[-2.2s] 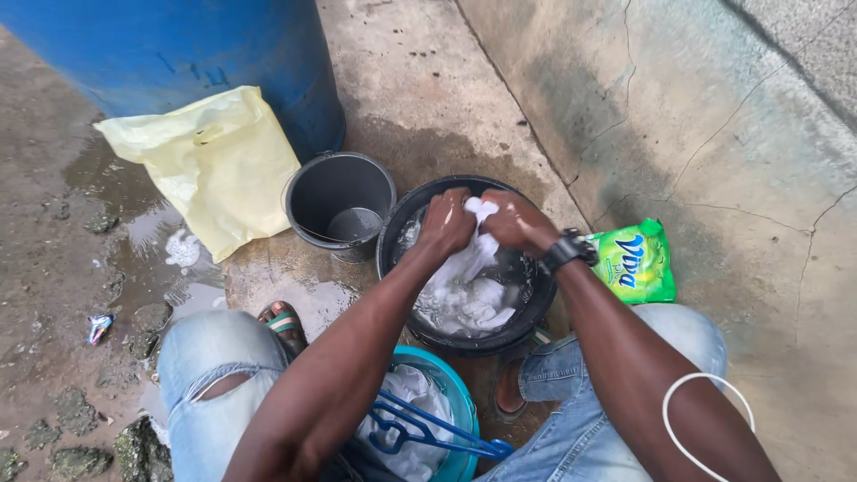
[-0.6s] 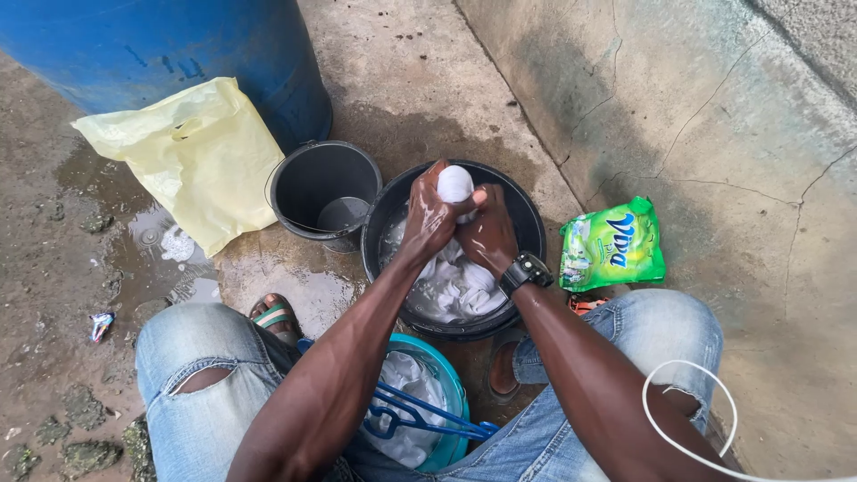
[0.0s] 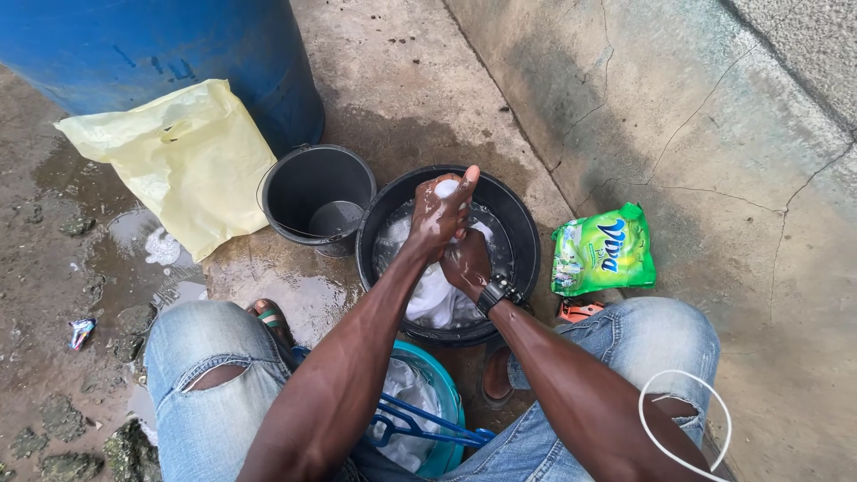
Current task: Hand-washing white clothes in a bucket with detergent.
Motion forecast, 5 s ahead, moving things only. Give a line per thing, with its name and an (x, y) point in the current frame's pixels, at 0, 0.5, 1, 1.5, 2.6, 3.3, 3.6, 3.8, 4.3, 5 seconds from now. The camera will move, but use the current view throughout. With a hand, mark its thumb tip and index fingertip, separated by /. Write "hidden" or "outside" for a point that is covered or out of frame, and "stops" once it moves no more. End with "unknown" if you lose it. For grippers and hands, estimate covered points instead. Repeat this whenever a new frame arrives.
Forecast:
white sock-like cloth: (446, 194) (441, 196) (456, 214) (465, 219) (449, 278) (441, 262) (441, 246) (468, 228) (476, 238) (446, 232)
left hand: (479, 174)/(467, 197) (463, 163)/(453, 213) (453, 163)/(459, 195) (439, 231)/(474, 241) (453, 221)/(450, 224) (448, 244)/(446, 252) (428, 195)/(436, 212) (410, 193)/(456, 205) (456, 163)/(459, 183) (463, 220)/(454, 229)
right hand: (439, 246)/(445, 246) (434, 252)/(443, 258) (448, 231)/(455, 232) (447, 210)/(462, 238) (437, 286)/(429, 293) (432, 288)/(451, 279) (447, 274)/(460, 266) (465, 246)/(443, 249) (479, 227)/(454, 240) (434, 284)/(450, 285)

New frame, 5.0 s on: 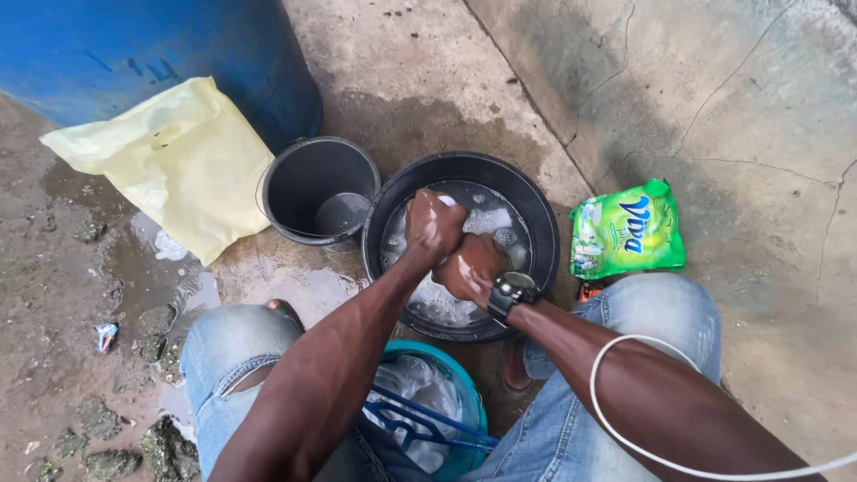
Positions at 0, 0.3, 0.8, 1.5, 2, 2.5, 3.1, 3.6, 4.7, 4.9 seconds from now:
white sock-like cloth: (449, 221) (446, 236) (449, 248) (453, 249) (446, 250) (450, 250) (439, 243) (466, 201) (458, 212) (457, 214)
small black bucket: (321, 193) (321, 193) (321, 193) (321, 193) (321, 193) (321, 193) (321, 193) (321, 193) (314, 174) (304, 150)
left hand: (465, 207)/(456, 217) (455, 212)/(441, 221) (461, 217)/(444, 226) (466, 221)/(450, 229) (460, 221)/(444, 228) (459, 220)/(449, 227) (434, 186)/(433, 213) (326, 217)/(312, 247) (297, 230)/(274, 223) (272, 210)/(249, 192)
right hand: (439, 275)/(455, 275) (438, 280)/(451, 276) (435, 287)/(451, 280) (439, 289)/(452, 283) (439, 292)/(452, 280) (438, 292)/(454, 283) (423, 276)/(451, 252) (459, 232)/(499, 191) (454, 240)/(488, 198) (455, 240)/(486, 197)

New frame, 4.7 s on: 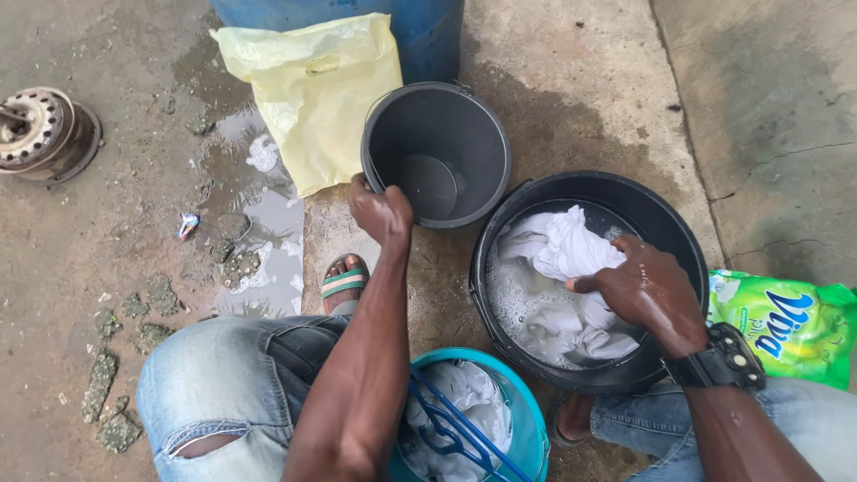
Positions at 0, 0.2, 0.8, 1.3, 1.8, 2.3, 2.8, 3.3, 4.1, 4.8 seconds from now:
white sock-like cloth: (576, 249) (574, 251) (579, 254) (517, 207) (414, 231) stops
small black bucket: (437, 155) (451, 135) (488, 78) (432, 173) (403, 204) (423, 225) stops
white sock-like cloth: hidden hidden hidden hidden hidden hidden (588, 324) (537, 314) (566, 310) (534, 323)
left hand: (388, 201)/(366, 184) (377, 179)/(359, 150) (377, 136)/(354, 79) (370, 198)/(354, 177) (369, 242)/(357, 241) (388, 214)/(351, 214) (518, 265)/(534, 268) (525, 249)/(555, 273) (563, 268)/(578, 279) (557, 256)/(543, 263)
right hand: (568, 285)/(619, 246) (571, 286)/(619, 245) (575, 287)/(623, 252) (607, 232)/(614, 200) (597, 257)/(619, 254) (550, 312)/(576, 292) (590, 290)/(602, 267) (555, 312)/(570, 303) (565, 268)/(555, 283) (516, 326)/(511, 327)

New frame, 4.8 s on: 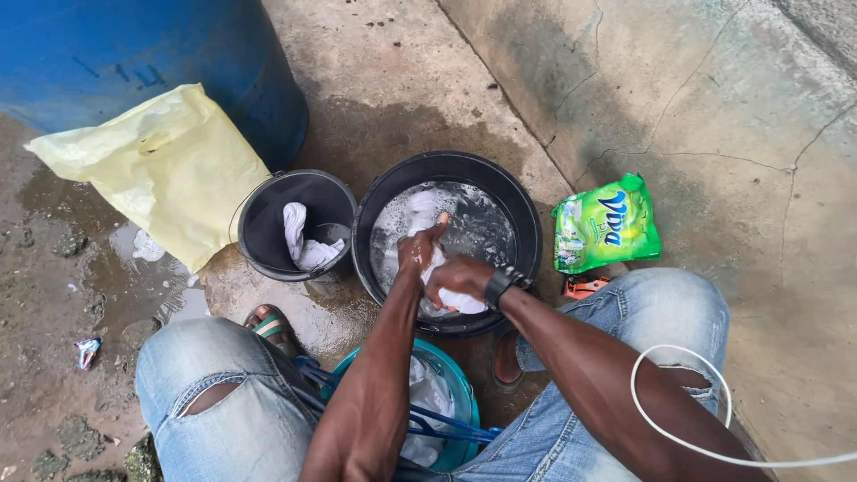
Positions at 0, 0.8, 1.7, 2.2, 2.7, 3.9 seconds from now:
white sock-like cloth: (449, 284) (458, 243) (431, 234) (434, 237) (424, 251) (431, 243)
left hand: (446, 223)/(440, 234) (407, 172)/(446, 162) (439, 207)/(431, 217) (431, 201)/(434, 214) (428, 214)/(413, 221) (440, 188)/(437, 202)
right hand: (432, 290)/(431, 294) (475, 230)/(432, 243) (421, 260)/(431, 254) (416, 259)/(434, 259) (416, 278)/(427, 274) (434, 261)/(457, 232)

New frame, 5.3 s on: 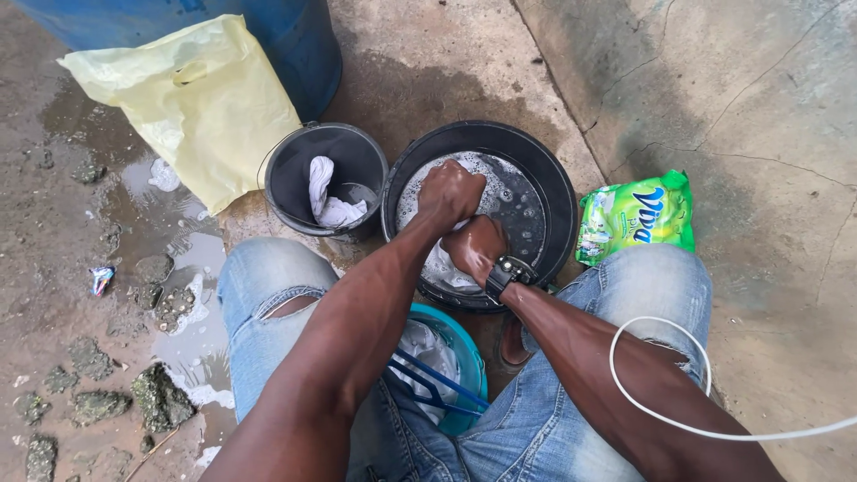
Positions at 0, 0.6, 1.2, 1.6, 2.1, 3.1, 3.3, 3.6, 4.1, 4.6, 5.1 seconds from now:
white sock-like cloth: (461, 222) (461, 228) (428, 208) (348, 185) (332, 183) stops
white sock-like cloth: hidden hidden hidden (444, 248) (456, 254) (449, 217) (447, 218) (452, 214) (450, 197) (466, 188) (492, 143)
left hand: (475, 183)/(463, 191) (475, 185)/(462, 200) (407, 155)/(408, 171) (342, 147)/(333, 150) (407, 178)/(403, 183) (440, 176)/(449, 189) (437, 170)/(454, 182) (434, 202)/(428, 203) (472, 177)/(467, 170) (465, 151)/(475, 147) (481, 206)/(478, 190)
right hand: (448, 241)/(459, 245) (448, 239)/(461, 250) (428, 239)/(436, 227) (468, 189)/(465, 187) (457, 240)/(462, 237) (490, 201)/(487, 181) (481, 245)/(477, 229) (474, 206)/(481, 199) (473, 212)/(462, 186) (486, 168)/(484, 147) (514, 122)/(516, 104)

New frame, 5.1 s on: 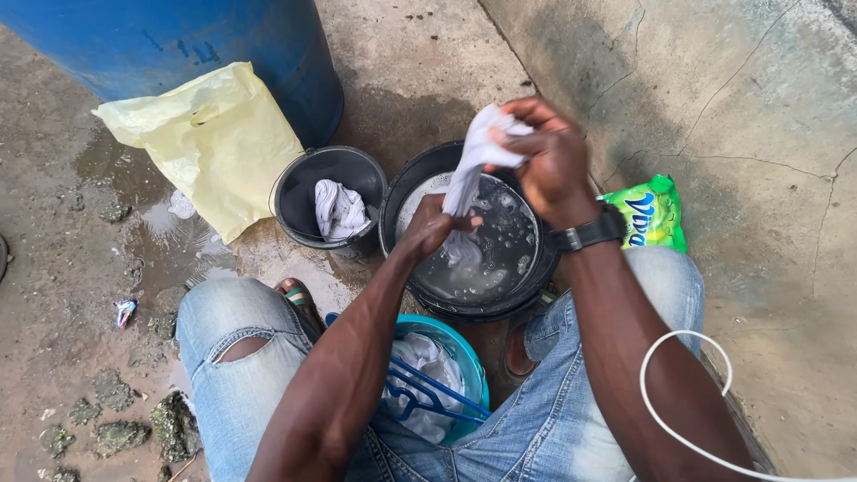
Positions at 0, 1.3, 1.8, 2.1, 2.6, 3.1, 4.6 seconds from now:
white sock-like cloth: (475, 163) (450, 221) (451, 211) (461, 208) (466, 226) stops
left hand: (475, 223)/(473, 208) (441, 131)/(445, 170) (445, 126)/(444, 165) (450, 135)/(455, 169) (470, 177)/(478, 180) (475, 205)/(477, 198) (461, 187)/(459, 192)
right hand: (492, 143)/(492, 127) (438, 246)/(442, 236) (466, 244)/(462, 248) (471, 204)/(451, 216) (459, 188)/(446, 193) (446, 234)/(441, 233) (454, 247)/(462, 245)

